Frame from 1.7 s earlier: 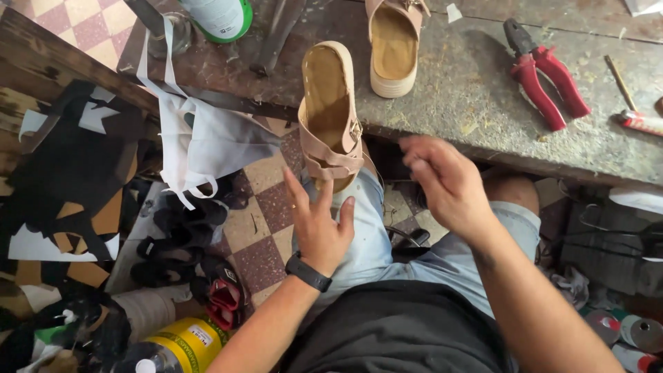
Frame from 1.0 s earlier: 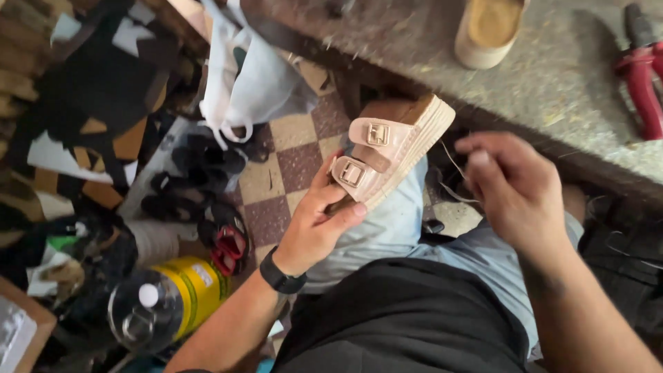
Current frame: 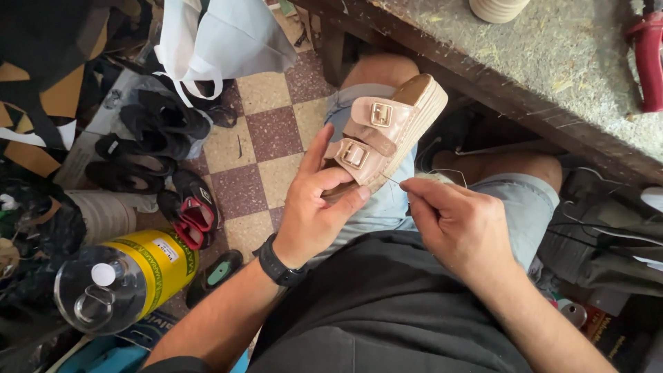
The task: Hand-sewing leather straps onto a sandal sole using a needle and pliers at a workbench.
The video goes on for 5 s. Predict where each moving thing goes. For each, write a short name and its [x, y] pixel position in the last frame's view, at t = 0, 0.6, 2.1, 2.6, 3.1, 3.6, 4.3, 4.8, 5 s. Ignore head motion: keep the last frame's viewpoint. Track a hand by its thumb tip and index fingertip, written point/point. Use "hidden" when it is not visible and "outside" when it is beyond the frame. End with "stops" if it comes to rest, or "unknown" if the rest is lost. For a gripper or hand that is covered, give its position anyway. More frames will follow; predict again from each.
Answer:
pink two-buckle sandal: [387, 135] [429, 95] [593, 33] [587, 36] [579, 35] [580, 23] [584, 18] stops
sewing needle with thread: [394, 181] hidden [521, 110] [524, 108] hidden hidden hidden hidden hidden
left hand: [366, 191]/[361, 175] [400, 173]/[405, 170] [515, 71]/[551, 18] [512, 76]/[537, 39] [515, 89]/[532, 100] [528, 79]/[530, 93] [526, 69]/[533, 89] stops
right hand: [414, 194]/[406, 184] [448, 197]/[439, 186] [527, 137]/[524, 127] [531, 133]/[528, 121] [528, 133]/[525, 120] [516, 129]/[509, 115] [506, 117]/[500, 113] [509, 111]/[502, 109] [511, 110]/[505, 104]

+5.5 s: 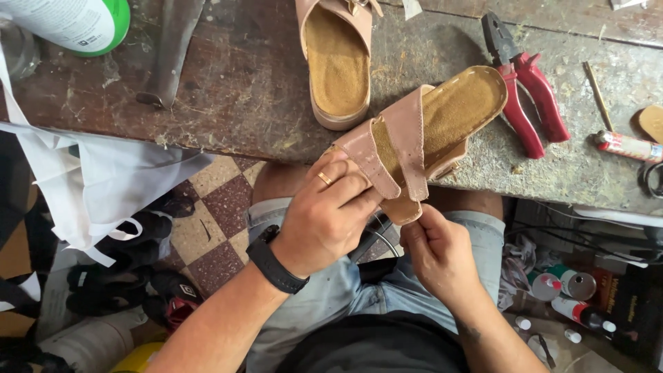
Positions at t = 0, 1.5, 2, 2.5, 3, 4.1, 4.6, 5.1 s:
pink two-buckle sandal: [416, 133] [409, 133] [417, 130] [418, 129] [418, 131] [412, 134] [384, 252] outside
left hand: [384, 193]/[385, 194] [380, 189]/[379, 198] [389, 191]/[380, 202] [388, 191]/[380, 204] [390, 191]/[379, 201] [390, 199]/[381, 196] [356, 272]/[347, 280] outside
right hand: [409, 216]/[403, 236] [411, 217]/[399, 223] [408, 217]/[395, 219] [406, 214]/[394, 220] [407, 216]/[396, 214] [430, 206]/[433, 195] [420, 271]/[406, 270] outside

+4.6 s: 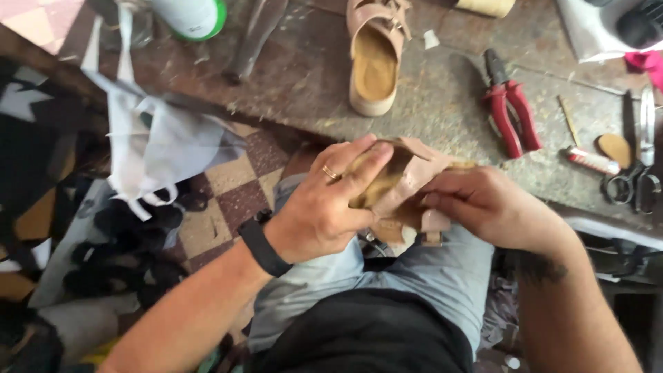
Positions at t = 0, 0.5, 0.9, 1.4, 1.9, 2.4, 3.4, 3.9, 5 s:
pink two-buckle sandal: [402, 189] [323, 276] [339, 268] [353, 261] [378, 262] [385, 249] [371, 266] [353, 328] [398, 310]
left hand: [380, 201]/[370, 211] [271, 284]/[275, 320] [299, 275]/[301, 303] [306, 262]/[315, 292] [334, 270]/[327, 299] [341, 265]/[343, 293] [305, 248]/[305, 255] [310, 281]/[318, 269] [408, 278]/[402, 283]
right hand: [428, 202]/[416, 208] [312, 310]/[312, 281] [334, 273]/[328, 279] [363, 280]/[375, 277] [376, 263]/[375, 267] [394, 244]/[390, 243] unknown

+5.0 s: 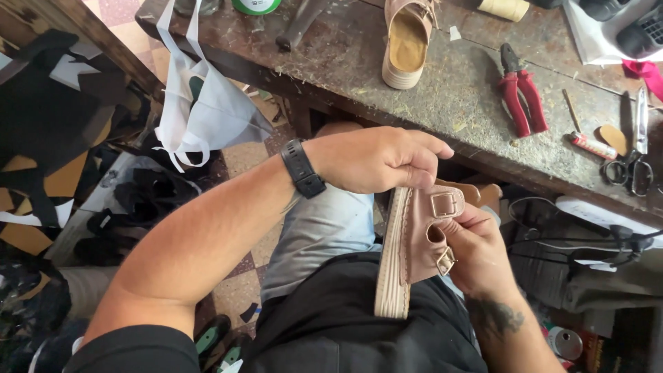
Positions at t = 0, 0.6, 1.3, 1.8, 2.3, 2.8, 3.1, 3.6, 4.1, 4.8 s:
pink two-buckle sandal: [414, 236] [421, 225] [429, 229] [426, 228] [430, 228] [433, 228] [436, 227] [445, 230] [450, 236] [437, 230]
sewing needle with thread: hidden [447, 209] [495, 204] [453, 198] [428, 203] [432, 201] [432, 201] hidden hidden hidden
left hand: [431, 181]/[424, 194] [441, 201]/[431, 162] [399, 200]/[441, 146] [391, 198]/[438, 147] [390, 195]/[440, 146] [395, 196]/[444, 146] [401, 189]/[447, 147] [435, 218]/[447, 162] [445, 212]/[456, 168] [423, 195]/[441, 162]
right hand: [435, 215]/[432, 221] [466, 218]/[451, 199] [514, 228]/[507, 205] [469, 212]/[468, 203] [448, 217]/[446, 211] [452, 215]/[448, 210] [452, 216]/[449, 209] [475, 223]/[465, 220] [475, 228]/[477, 249] [471, 224]/[462, 228]

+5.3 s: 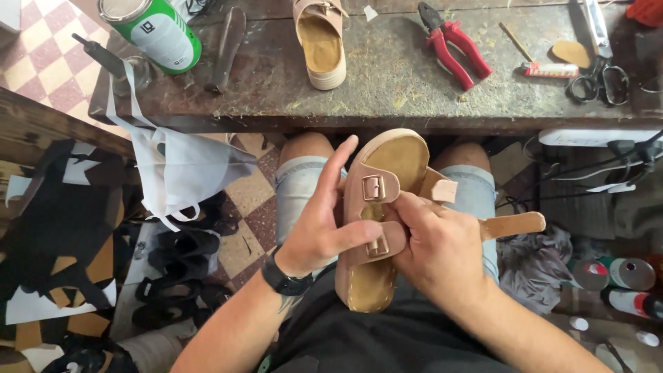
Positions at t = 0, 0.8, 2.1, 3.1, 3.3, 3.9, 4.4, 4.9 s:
pink two-buckle sandal: [377, 220] [376, 224] [374, 225] [387, 230] [389, 232] [390, 235] [383, 230] [387, 234]
left hand: [375, 224]/[357, 143] [342, 206]/[354, 154] [349, 212]/[367, 161] [372, 207]/[378, 157] [374, 211]/[383, 161] [378, 214]/[384, 163] [365, 207]/[368, 154] [374, 208]/[385, 159]
right hand: [390, 212]/[392, 212] [397, 209]/[395, 201] [402, 209]/[398, 204] [427, 213]/[416, 213] [417, 210]/[414, 225] [415, 215]/[413, 222] [424, 217]/[410, 207] [424, 221]/[416, 221]

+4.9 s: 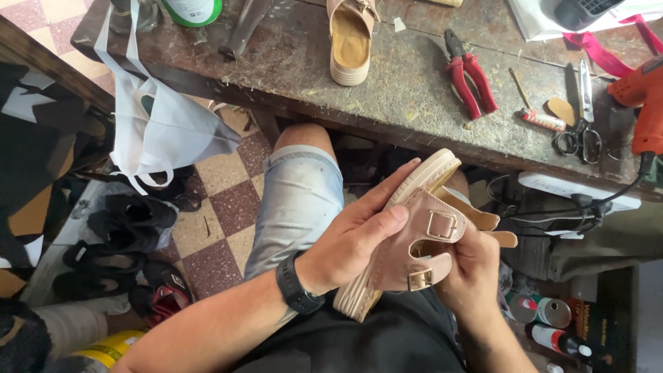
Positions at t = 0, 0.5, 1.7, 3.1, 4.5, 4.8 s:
left hand: [402, 209]/[416, 165] [401, 209]/[417, 168] [404, 215]/[411, 167] [394, 196]/[408, 155] [402, 209]/[414, 167] [402, 205]/[413, 164]
right hand: [433, 231]/[424, 231] [431, 233]/[424, 237] [435, 238]/[435, 245] [431, 222]/[412, 216] [438, 233]/[416, 244] [430, 225]/[421, 242]

